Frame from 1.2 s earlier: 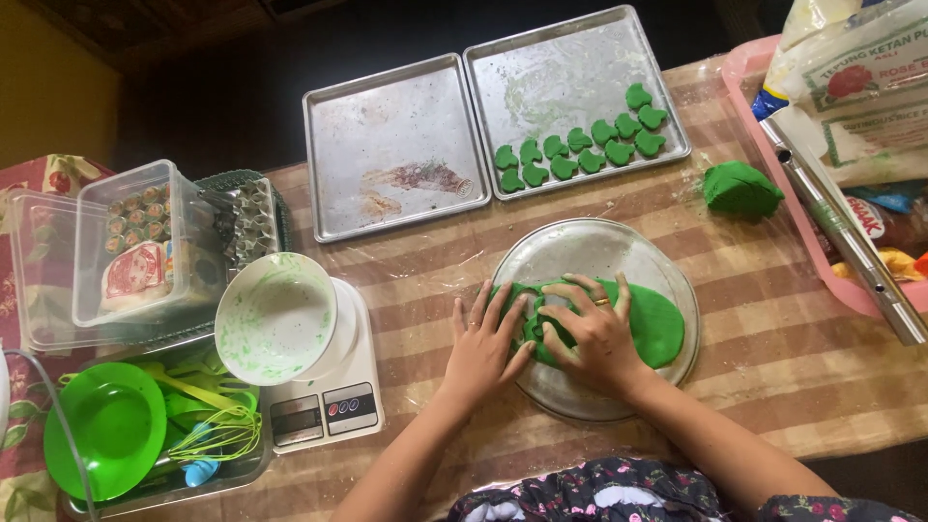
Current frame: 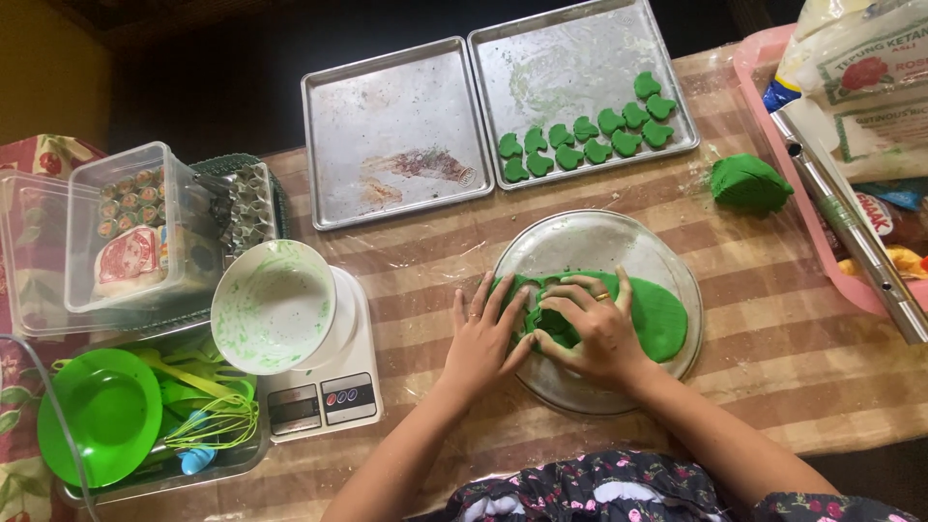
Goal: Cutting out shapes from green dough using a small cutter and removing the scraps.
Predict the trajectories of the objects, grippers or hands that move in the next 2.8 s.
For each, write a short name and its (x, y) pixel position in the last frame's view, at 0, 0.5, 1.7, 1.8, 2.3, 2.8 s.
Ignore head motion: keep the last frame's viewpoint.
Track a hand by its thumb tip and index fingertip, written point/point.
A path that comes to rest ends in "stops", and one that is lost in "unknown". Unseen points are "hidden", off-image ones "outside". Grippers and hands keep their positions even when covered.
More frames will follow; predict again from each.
left hand: (534, 339)/(527, 292) (535, 341)/(527, 291) (532, 338)/(536, 323) stops

